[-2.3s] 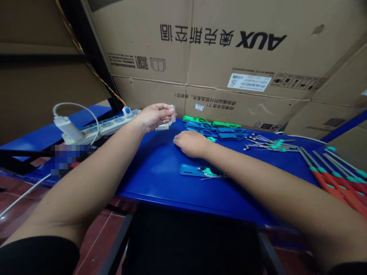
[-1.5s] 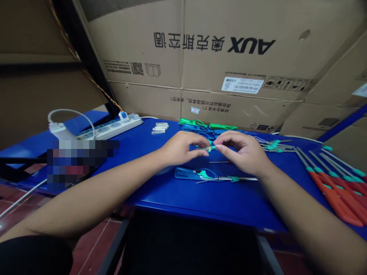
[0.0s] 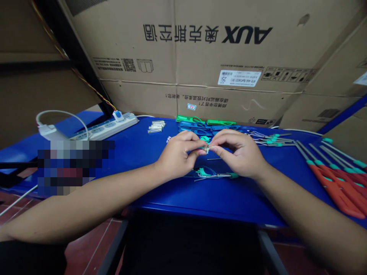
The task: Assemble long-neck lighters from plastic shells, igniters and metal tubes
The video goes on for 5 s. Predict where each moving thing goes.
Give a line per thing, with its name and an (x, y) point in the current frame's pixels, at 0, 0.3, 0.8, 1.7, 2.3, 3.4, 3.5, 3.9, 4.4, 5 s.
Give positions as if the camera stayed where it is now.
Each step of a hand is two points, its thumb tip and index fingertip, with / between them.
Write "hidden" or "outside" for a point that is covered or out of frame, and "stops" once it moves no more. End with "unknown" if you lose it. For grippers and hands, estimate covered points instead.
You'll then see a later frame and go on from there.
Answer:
blue lighter body with metal neck: (208, 174) (208, 174) (193, 172) (198, 171) (198, 172) (200, 172) (200, 172) (200, 172) (199, 173) (194, 171)
small silvery cylinder insert: (204, 149) (204, 149) (191, 153) (192, 168) (192, 168) (194, 166) (194, 166) (195, 167) (194, 168) (187, 167)
tiny white plastic fitting: (208, 149) (208, 149) (196, 152) (196, 169) stops
left hand: (205, 150)/(209, 148) (204, 150)/(210, 148) (194, 156)/(196, 156) (191, 174)/(195, 174) (191, 172)/(195, 173) (195, 171)/(195, 172) (195, 171)/(195, 172) (195, 170)/(196, 173) (194, 172)/(195, 173) (188, 157)/(184, 160)
right hand: (212, 148)/(212, 151) (213, 147)/(212, 149) (202, 179)/(199, 180) (206, 172)/(204, 173) (205, 171)/(203, 172) (204, 169)/(203, 171) (204, 169)/(203, 171) (203, 169)/(202, 172) stops

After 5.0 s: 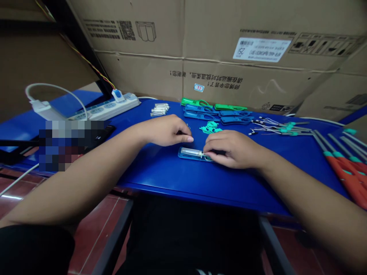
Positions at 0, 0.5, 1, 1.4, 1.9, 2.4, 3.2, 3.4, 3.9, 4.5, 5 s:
blue lighter body with metal neck: (201, 157) (200, 159) (200, 158) (200, 158) (213, 157) stops
left hand: (193, 142)/(188, 145) (197, 155)/(193, 153) (199, 156)/(194, 153) (198, 156)/(195, 153) (206, 150)/(203, 149) (208, 157)/(209, 152) stops
right hand: (209, 154)/(205, 157) (206, 155)/(202, 157) (210, 159)/(202, 157) (209, 163)/(204, 159) (233, 161)/(228, 157) (222, 161)/(220, 162) (223, 164)/(219, 164) (224, 163)/(219, 163) (223, 165)/(220, 165) (222, 164)/(218, 163) (221, 167)/(215, 164)

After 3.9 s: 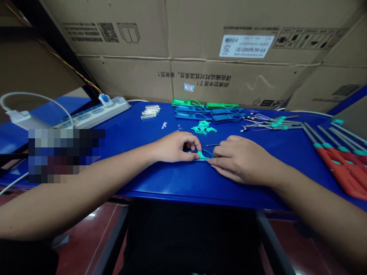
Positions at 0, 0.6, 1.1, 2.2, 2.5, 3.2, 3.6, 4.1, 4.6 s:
blue plastic cover shell: hidden hidden hidden hidden hidden hidden (224, 118) (225, 118) (205, 137)
left hand: (199, 158)/(201, 153) (199, 158)/(201, 152) (199, 158)/(201, 153) (199, 158)/(201, 152) (199, 158)/(201, 152) (199, 157)/(201, 153) (198, 150)/(200, 147) (194, 136)/(194, 138) (199, 144)/(205, 120)
right hand: (215, 165)/(212, 164) (214, 164)/(211, 162) (213, 166)/(208, 164) (223, 157)/(215, 157) (222, 158)/(218, 163) (233, 130)/(231, 133) (238, 118)/(234, 116) (239, 119)/(234, 118) (217, 129)/(212, 135)

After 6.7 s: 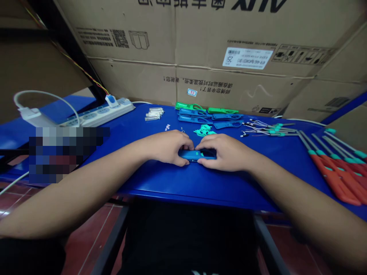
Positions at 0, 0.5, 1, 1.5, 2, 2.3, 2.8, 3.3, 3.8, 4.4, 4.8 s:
blue lighter body with metal neck: (198, 159) (198, 160) (201, 159) (206, 157) (206, 142) (204, 140) (203, 142) (201, 135) (192, 123) (188, 130) (192, 135)
blue plastic cover shell: (193, 154) (196, 156) (198, 158) (203, 156) (202, 141) (202, 141) (201, 143) (199, 136) (192, 131) (193, 136) (197, 143)
left hand: (187, 163)/(192, 154) (193, 161)/(193, 156) (197, 160)/(197, 154) (201, 163)/(198, 157) (199, 147)/(196, 145) (200, 141)/(194, 139) (199, 140)/(193, 144) (199, 131)/(193, 140) (191, 108)/(191, 118) (188, 113)/(189, 115) (192, 119)/(198, 120)
right hand: (200, 162)/(194, 153) (198, 164)/(193, 153) (206, 164)/(202, 156) (230, 166)/(225, 159) (222, 141)/(216, 140) (217, 142)/(207, 139) (210, 146)/(211, 142) (213, 137)/(208, 126) (185, 153)/(197, 161) (197, 153)/(205, 154) (196, 158)/(192, 126)

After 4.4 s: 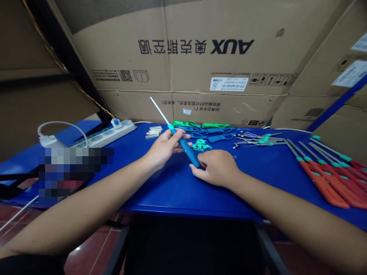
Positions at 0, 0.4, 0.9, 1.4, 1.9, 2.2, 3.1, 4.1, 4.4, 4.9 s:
blue lighter body with metal neck: (185, 145) (188, 149) (190, 144) (207, 128) (193, 144) (182, 163) (189, 168) (189, 168) (189, 168) (199, 170)
blue plastic cover shell: (189, 151) (193, 157) (195, 151) (209, 133) (197, 149) (184, 163) (194, 169) (194, 169) (194, 169) (200, 170)
tiny screw: hidden hidden hidden hidden hidden hidden hidden (201, 151) (206, 151) (205, 169)
left hand: (183, 131)/(184, 133) (187, 136)/(192, 137) (192, 136)/(193, 137) (207, 213)/(190, 199) (153, 116)/(171, 124) (171, 135)/(170, 136) (176, 147)/(175, 150) (203, 154)/(202, 155) (205, 161)/(208, 154) (203, 178)/(206, 172)
right hand: (194, 166)/(201, 167) (193, 171)/(187, 142) (190, 159)/(188, 143) (205, 143)/(205, 130) (196, 158)/(192, 144) (190, 173)/(180, 160) (203, 155)/(197, 143) (206, 152)/(202, 153) (211, 154)/(207, 155) (210, 169)/(206, 172)

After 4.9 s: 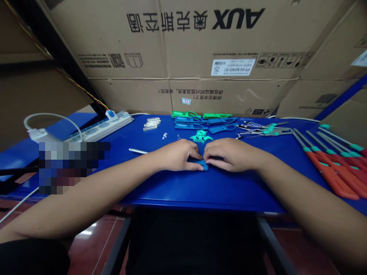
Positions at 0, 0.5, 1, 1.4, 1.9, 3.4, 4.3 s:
left hand: (203, 171)/(206, 165) (203, 171)/(205, 164) (203, 170)/(211, 161) (203, 171)/(210, 162) (203, 171)/(210, 162) (203, 171)/(211, 161) (212, 161)/(213, 163)
right hand: (210, 161)/(207, 164) (210, 164)/(206, 167) (213, 166)/(205, 165) (214, 167)/(205, 167) (214, 166)/(204, 165) (228, 143)/(218, 148) (215, 142)/(207, 141)

